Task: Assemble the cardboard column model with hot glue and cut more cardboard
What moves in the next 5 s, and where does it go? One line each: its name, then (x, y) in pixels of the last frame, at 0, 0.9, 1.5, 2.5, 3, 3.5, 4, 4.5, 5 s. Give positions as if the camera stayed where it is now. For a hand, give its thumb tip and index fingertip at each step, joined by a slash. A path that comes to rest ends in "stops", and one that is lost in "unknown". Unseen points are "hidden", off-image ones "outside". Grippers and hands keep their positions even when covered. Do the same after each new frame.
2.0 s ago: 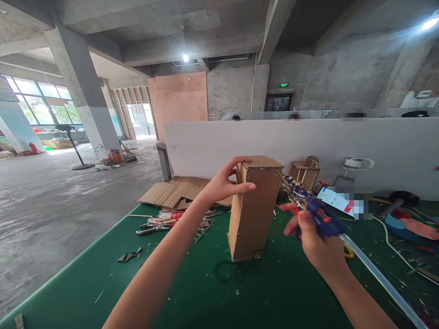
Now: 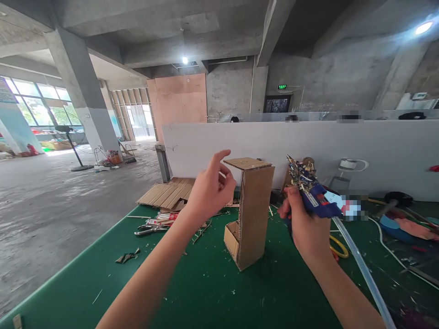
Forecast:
cardboard column model: (251, 214) (251, 201) stops
blue hot glue gun: (312, 194) (312, 198) (301, 194) (293, 189) (292, 178) (293, 178) (299, 177) (299, 171) (304, 170)
left hand: (229, 177)/(231, 154) (238, 168)/(246, 163) (238, 170)/(244, 164) (236, 166)/(242, 161) stops
right hand: (288, 188)/(284, 198) (290, 195)/(291, 222) (289, 193)/(272, 203) (269, 198)/(275, 199) (273, 189)/(272, 181) (275, 190)/(275, 182) (279, 189)/(293, 190) (276, 183)/(299, 186) (282, 181)/(305, 187)

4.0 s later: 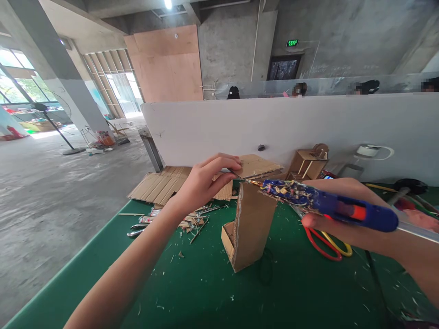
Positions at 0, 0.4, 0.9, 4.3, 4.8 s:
blue hot glue gun: (328, 204) (331, 197) (340, 196) (365, 193) (353, 195)
right hand: (297, 220)/(315, 218) (295, 215)/(326, 215) (303, 214)/(335, 218) (326, 208)/(354, 218) (314, 219)/(348, 220)

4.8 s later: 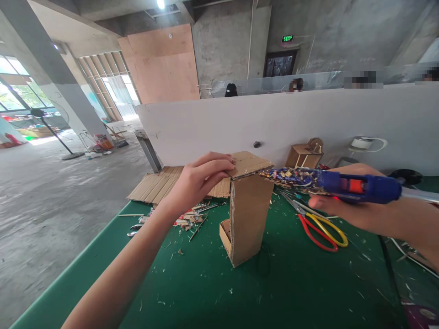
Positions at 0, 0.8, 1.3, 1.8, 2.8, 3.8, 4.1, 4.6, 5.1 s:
cardboard column model: (248, 211) (249, 211) (250, 211) (251, 211) (244, 210) (242, 209) (241, 210) (240, 210) (237, 209)
blue hot glue gun: (338, 185) (319, 222) (287, 219) (283, 214) (284, 219) stops
left hand: (223, 174)/(235, 169) (223, 175)/(241, 172) (221, 177)/(240, 175) (247, 204)/(240, 149) (239, 191)/(242, 170) (241, 188)/(252, 175) (240, 190)/(249, 175) (235, 192)/(243, 163) (233, 200)/(230, 168)
right hand: (301, 209)/(334, 209) (298, 214)/(293, 222) (279, 221)/(282, 225) (279, 218)/(280, 223) (269, 186)/(265, 159) (262, 180)/(255, 174) (257, 182)/(254, 176) (251, 182)/(255, 177) (253, 184)/(255, 176)

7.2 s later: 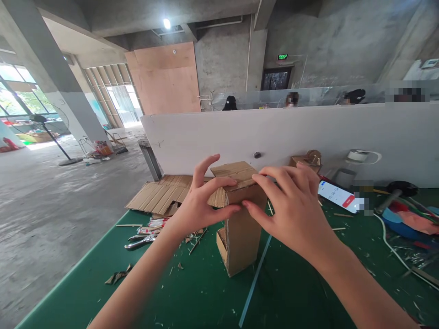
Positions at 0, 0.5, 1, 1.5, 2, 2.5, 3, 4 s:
cardboard column model: (242, 222) (242, 221) (241, 221) (231, 223) (244, 240) (247, 237) (246, 239) (243, 241)
left hand: (237, 208)/(235, 186) (229, 218)/(216, 166) (220, 186)/(243, 175) (226, 182)/(224, 173) (225, 200)/(219, 174) (235, 210)/(229, 173) (236, 201)/(227, 171) (240, 202)/(227, 174)
right hand: (251, 198)/(254, 180) (250, 200)/(256, 179) (232, 216)/(258, 183) (255, 202)/(256, 172) (273, 196)/(264, 175) (275, 197)/(265, 179) (259, 192)/(259, 167) (252, 193)/(263, 162)

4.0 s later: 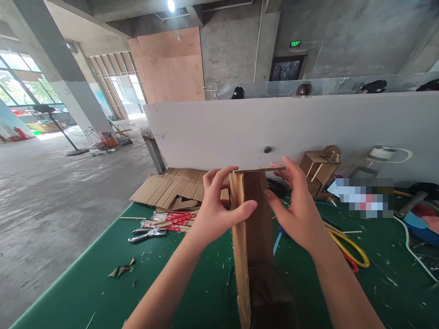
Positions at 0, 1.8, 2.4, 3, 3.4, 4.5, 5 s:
cardboard column model: (257, 247) (252, 247) (262, 249) (262, 244) (261, 202) (254, 194) (238, 225)
scissors with red and yellow handles: (343, 245) (343, 245) (343, 245) (343, 245) (343, 245) (343, 245) (325, 234)
left hand: (254, 202)/(238, 170) (243, 189)/(236, 167) (250, 194)/(244, 176) (250, 227)/(244, 178) (251, 226)/(257, 205) (251, 212)/(242, 183) (234, 196)/(222, 167)

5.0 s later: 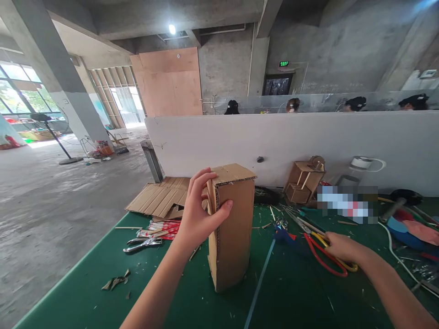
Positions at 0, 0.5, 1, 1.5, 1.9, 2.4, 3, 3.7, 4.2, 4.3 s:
cardboard column model: (232, 228) (229, 258) (215, 281) (210, 285) (208, 284) (203, 284) (203, 284) (207, 284) stops
scissors with red and yellow handles: (317, 240) (314, 239) (318, 240) (298, 250) (291, 247) stops
left hand: (229, 202)/(218, 177) (224, 198)/(216, 178) (229, 205)/(223, 198) (230, 214)/(227, 210) (233, 216)/(233, 212) (231, 215)/(230, 211) (232, 216)/(233, 213) (235, 218)/(237, 216) stops
right hand: (327, 247)/(324, 246) (323, 250)/(318, 242) (308, 243)/(322, 241) (291, 262)/(301, 254) (285, 257)/(294, 248) (282, 255)/(294, 247) (285, 255)/(295, 245) (285, 260)/(298, 254) (288, 255)/(303, 253) (288, 256)/(303, 253)

